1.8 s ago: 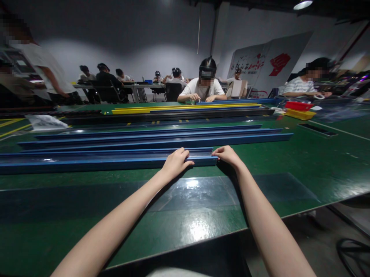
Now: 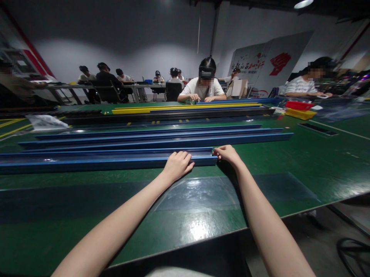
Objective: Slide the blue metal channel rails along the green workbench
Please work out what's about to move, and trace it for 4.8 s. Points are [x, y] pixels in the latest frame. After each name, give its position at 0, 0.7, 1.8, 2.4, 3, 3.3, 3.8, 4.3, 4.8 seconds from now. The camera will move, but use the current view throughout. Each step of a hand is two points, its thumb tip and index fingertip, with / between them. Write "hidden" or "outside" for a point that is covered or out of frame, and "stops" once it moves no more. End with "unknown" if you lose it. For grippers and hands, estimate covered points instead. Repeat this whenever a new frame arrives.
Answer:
right hand: [216, 150]/[213, 155] [216, 146]/[214, 152] [215, 146]/[213, 150] [215, 146]/[213, 150] [217, 146]/[215, 150] [216, 146]/[215, 150] [217, 146]/[214, 150] [217, 146]/[214, 150] [208, 146]/[210, 154]

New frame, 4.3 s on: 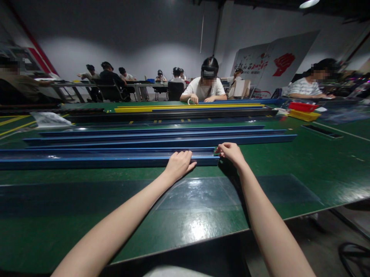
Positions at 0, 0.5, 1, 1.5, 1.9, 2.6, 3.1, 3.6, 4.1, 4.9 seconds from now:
left hand: [195, 163]/[189, 158] [195, 163]/[189, 158] [182, 162]/[182, 158] [180, 163]/[178, 158] [180, 163]/[177, 158] [180, 163]/[177, 159] [180, 163]/[177, 159] [180, 163]/[176, 159] [181, 163]/[176, 159] [182, 163]/[182, 158]
right hand: [219, 147]/[216, 150] [210, 147]/[212, 154] [195, 160]/[200, 159] [196, 160]/[199, 160] [195, 160]/[199, 160] [195, 160]/[201, 159] [195, 161]/[202, 158] [192, 162]/[197, 159] [188, 161]/[192, 160] [206, 159]/[209, 158]

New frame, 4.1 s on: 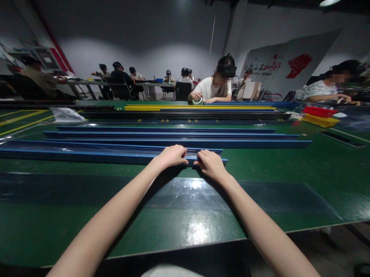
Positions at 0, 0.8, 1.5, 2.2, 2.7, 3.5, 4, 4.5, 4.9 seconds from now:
long blue metal channel rail: [112, 154] [122, 154] stops
left hand: [188, 163]/[183, 159] [189, 163]/[188, 159] [190, 163]/[190, 158] [190, 163]/[186, 161] [190, 163]/[188, 158] stops
right hand: [195, 162]/[198, 161] [214, 160]/[216, 160] [215, 160]/[218, 160] [215, 160]/[217, 161] [214, 161]/[215, 160] [203, 163]/[202, 158] [204, 161]/[207, 160] stops

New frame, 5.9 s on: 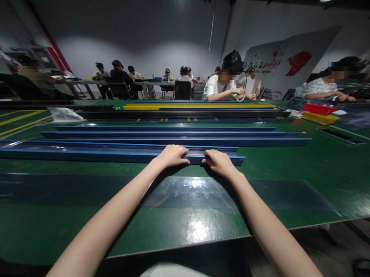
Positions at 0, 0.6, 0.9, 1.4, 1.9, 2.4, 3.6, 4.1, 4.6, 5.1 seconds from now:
long blue metal channel rail: [121, 153] [121, 153] [121, 154] [121, 153] [122, 154] [121, 154] [127, 154] stops
right hand: [204, 160]/[204, 158] [204, 160]/[207, 158] [204, 160]/[207, 158] [203, 160]/[205, 158] [204, 160]/[205, 158] [201, 159]/[203, 159] [215, 158]/[218, 159] [211, 158]/[216, 157] [201, 158]/[206, 158] [204, 158]/[210, 159]

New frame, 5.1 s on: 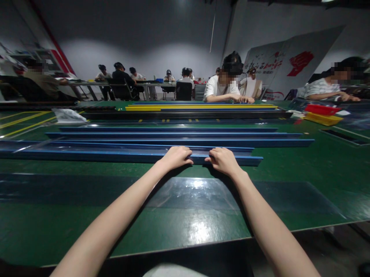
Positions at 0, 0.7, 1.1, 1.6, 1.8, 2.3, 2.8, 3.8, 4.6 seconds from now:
long blue metal channel rail: [132, 154] [137, 155] [137, 155] [138, 155] [138, 155] [137, 155] [138, 155] [139, 155] [146, 155]
right hand: [206, 159]/[212, 160] [214, 158]/[219, 161] [214, 158]/[219, 160] [214, 158]/[219, 161] [213, 158]/[219, 161] [213, 158]/[218, 161] [205, 160]/[210, 159] [209, 159]/[214, 160] [217, 158]/[222, 161]

